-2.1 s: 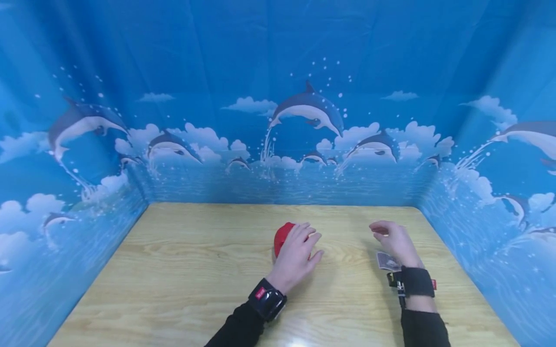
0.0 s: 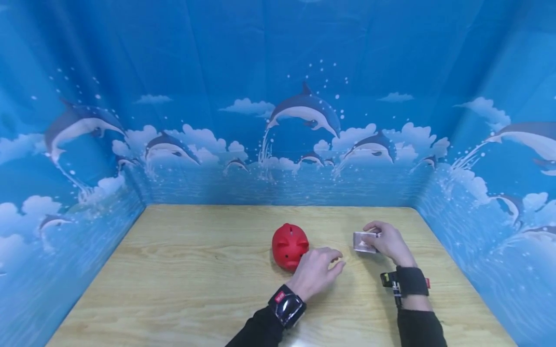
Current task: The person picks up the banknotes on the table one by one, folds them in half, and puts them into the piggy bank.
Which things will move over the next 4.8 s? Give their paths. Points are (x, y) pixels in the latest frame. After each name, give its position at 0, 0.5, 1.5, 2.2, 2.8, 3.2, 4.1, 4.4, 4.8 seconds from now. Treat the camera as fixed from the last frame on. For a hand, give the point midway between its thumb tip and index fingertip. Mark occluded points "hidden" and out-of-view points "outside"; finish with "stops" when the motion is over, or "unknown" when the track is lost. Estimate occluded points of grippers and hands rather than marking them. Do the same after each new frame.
pale purple banknote: (367, 242) (364, 236) (342, 230) (331, 233) (327, 232) (325, 233) (322, 227) stops
left hand: (343, 260) (341, 254) (339, 242) (326, 234) (320, 233) stops
right hand: (362, 234) (360, 226) (335, 220) (324, 228) (325, 222) (324, 224) (321, 223) (322, 222) (317, 225)

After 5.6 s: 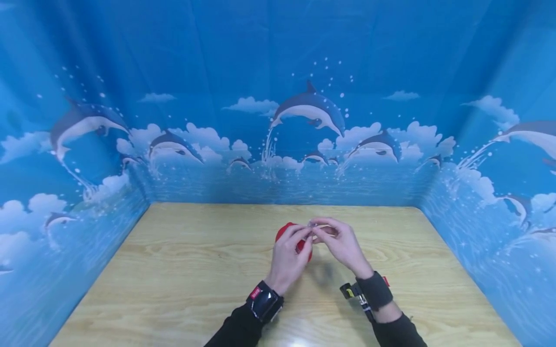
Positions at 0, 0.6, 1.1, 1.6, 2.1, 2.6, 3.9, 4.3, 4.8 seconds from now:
pale purple banknote: (311, 227) (302, 224) (297, 221) stops
left hand: (311, 232) (301, 228) (293, 225) (291, 222) (293, 225) (292, 224) (288, 227) (291, 230) (292, 232)
right hand: (311, 226) (303, 220) (295, 217) (292, 217) (294, 216) (291, 216) (293, 215) (293, 218) (292, 222)

